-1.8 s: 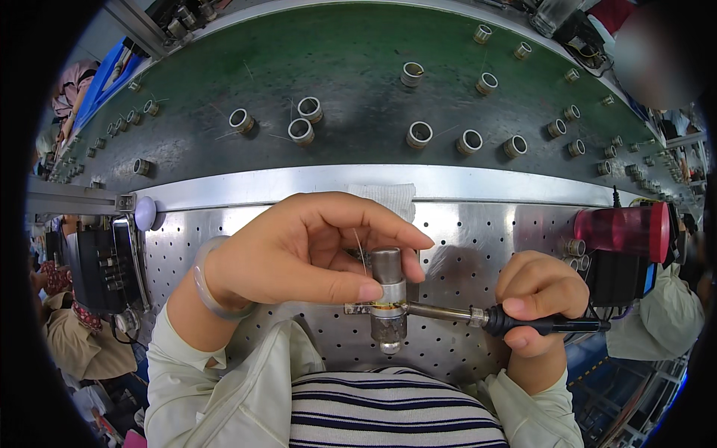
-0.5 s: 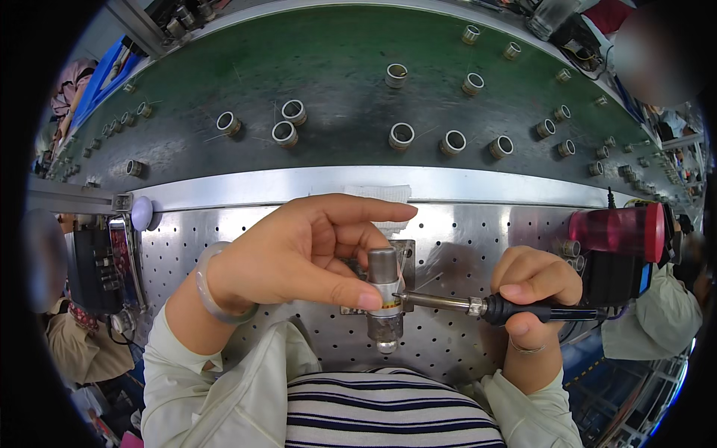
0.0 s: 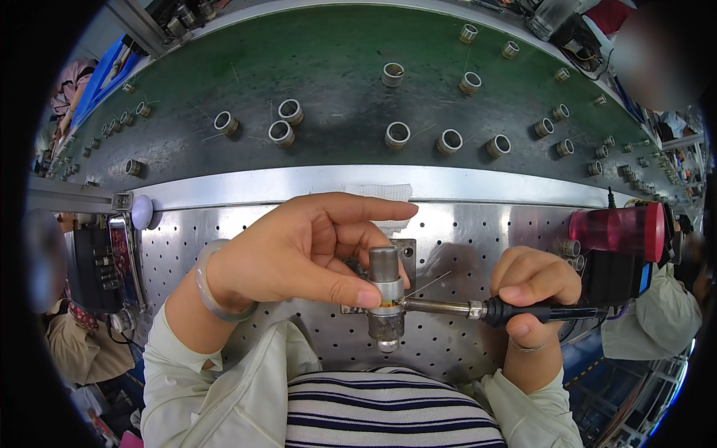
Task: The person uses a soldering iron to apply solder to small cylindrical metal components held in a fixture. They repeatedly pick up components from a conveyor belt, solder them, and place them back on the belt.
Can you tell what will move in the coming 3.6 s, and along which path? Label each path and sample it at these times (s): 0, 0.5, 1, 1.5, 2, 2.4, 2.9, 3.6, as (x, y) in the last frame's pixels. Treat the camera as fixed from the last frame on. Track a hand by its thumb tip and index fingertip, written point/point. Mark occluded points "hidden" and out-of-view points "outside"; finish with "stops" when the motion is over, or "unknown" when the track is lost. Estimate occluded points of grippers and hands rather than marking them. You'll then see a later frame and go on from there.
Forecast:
black-handled soldering iron: (496, 311) (492, 321) (493, 318) (497, 313) (520, 300) (507, 286) (513, 290) (514, 296)
small metal cylinder with wire leads: (385, 296) (384, 295) (383, 295) (386, 294) (234, 79) (147, 101) stops
small metal cylinder with wire leads: (280, 133) (280, 133) (280, 133) (280, 133) (280, 133) (280, 133) (269, 167) (383, 273)
left hand: (375, 304)/(407, 211) (371, 303)/(405, 213) (376, 305)/(404, 212) (379, 307)/(411, 214) (245, 92)/(241, 56) (176, 87)/(165, 77) (273, 182)/(267, 160) (379, 294)/(398, 192)
right hand: (495, 328)/(509, 296) (485, 342)/(504, 309) (488, 338)/(506, 304) (496, 330)/(510, 301) (529, 313)/(536, 280) (518, 294)/(522, 266) (534, 302)/(530, 272) (521, 307)/(527, 279)

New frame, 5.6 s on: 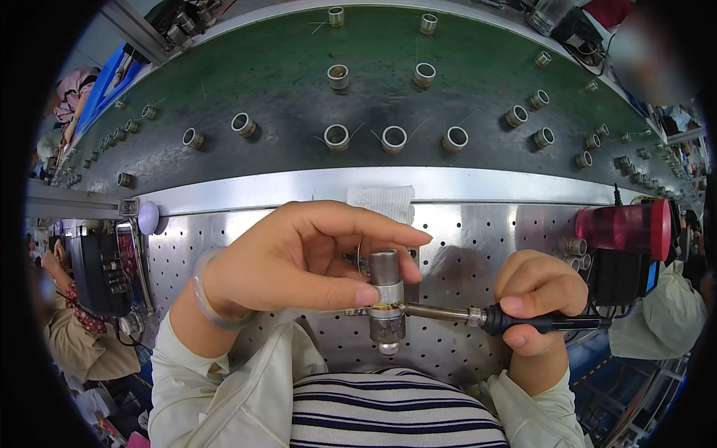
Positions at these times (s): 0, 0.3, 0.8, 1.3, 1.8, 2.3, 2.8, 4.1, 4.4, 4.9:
black-handled soldering iron: (495, 319) (495, 320) (512, 308) (504, 307) (506, 309) (501, 313) (501, 318) (504, 311) (501, 313) (523, 297)
small metal cylinder with wire leads: (387, 297) (388, 295) (388, 296) (392, 295) (393, 294) (393, 293) (394, 293) (395, 293) (396, 293) (393, 280)
left hand: (379, 301)/(417, 241) (384, 297)/(417, 221) (373, 300)/(413, 211) stops
right hand: (488, 338)/(506, 308) (489, 341)/(507, 310) (518, 321)/(526, 290) (503, 324)/(516, 289) (504, 328)/(517, 292) (499, 334)/(514, 299) (494, 340)/(515, 306) (501, 331)/(515, 298) (498, 331)/(514, 301) (532, 307)/(537, 275)

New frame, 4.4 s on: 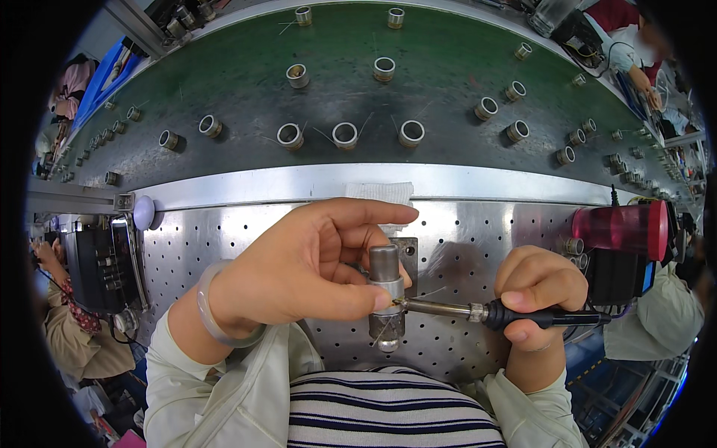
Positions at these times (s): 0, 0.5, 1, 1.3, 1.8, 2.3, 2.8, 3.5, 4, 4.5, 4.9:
black-handled soldering iron: (496, 315) (518, 298) (513, 269) (517, 266) (514, 273) (501, 316) (493, 317) (493, 320) (492, 321) (507, 308) (501, 308)
small metal cylinder with wire leads: (389, 293) (385, 281) (139, 107) (135, 115) stops
small metal cylinder with wire leads: (210, 127) (210, 127) (210, 127) (210, 127) (324, 200) (379, 291) (386, 290) stops
left hand: (394, 305)/(409, 219) (375, 285)/(408, 199) (149, 103)/(139, 98) (193, 96)/(194, 78) (299, 212)/(312, 172) (372, 298)/(396, 242) (372, 311)/(372, 287) (371, 310)/(383, 285) (379, 306)/(414, 224) (373, 303)/(407, 215) (377, 299)/(409, 213)
right hand: (493, 333)/(509, 302) (528, 309)/(533, 276) (522, 272)/(529, 250) (525, 268)/(529, 251) (526, 277)/(530, 256) (505, 325)/(516, 294) (491, 333)/(508, 303) (485, 344)/(508, 308) (484, 347)/(506, 309) (508, 329)/(521, 292) (500, 328)/(514, 292)

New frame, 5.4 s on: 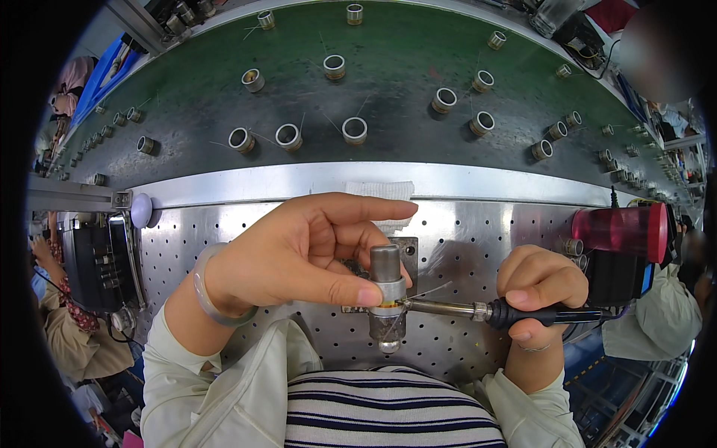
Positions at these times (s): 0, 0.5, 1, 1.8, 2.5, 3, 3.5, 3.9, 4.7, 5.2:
black-handled soldering iron: (500, 314) (498, 318) (498, 318) (533, 286) (511, 277) (513, 287) (498, 318) stops
small metal cylinder with wire leads: (388, 293) (388, 295) (388, 296) (242, 82) (150, 103) stops
small metal cylinder with wire leads: (288, 137) (288, 137) (288, 137) (288, 137) (288, 137) (381, 247) (388, 297) (389, 295) (393, 293) (394, 292)
right hand: (496, 336)/(513, 299) (492, 341)/(511, 307) (494, 344)/(512, 307) (545, 301)/(545, 266) (525, 286)/(524, 261) (530, 300)/(530, 268) (495, 331)/(511, 300) (495, 337)/(512, 302) (492, 341)/(512, 308) (492, 344)/(513, 309)

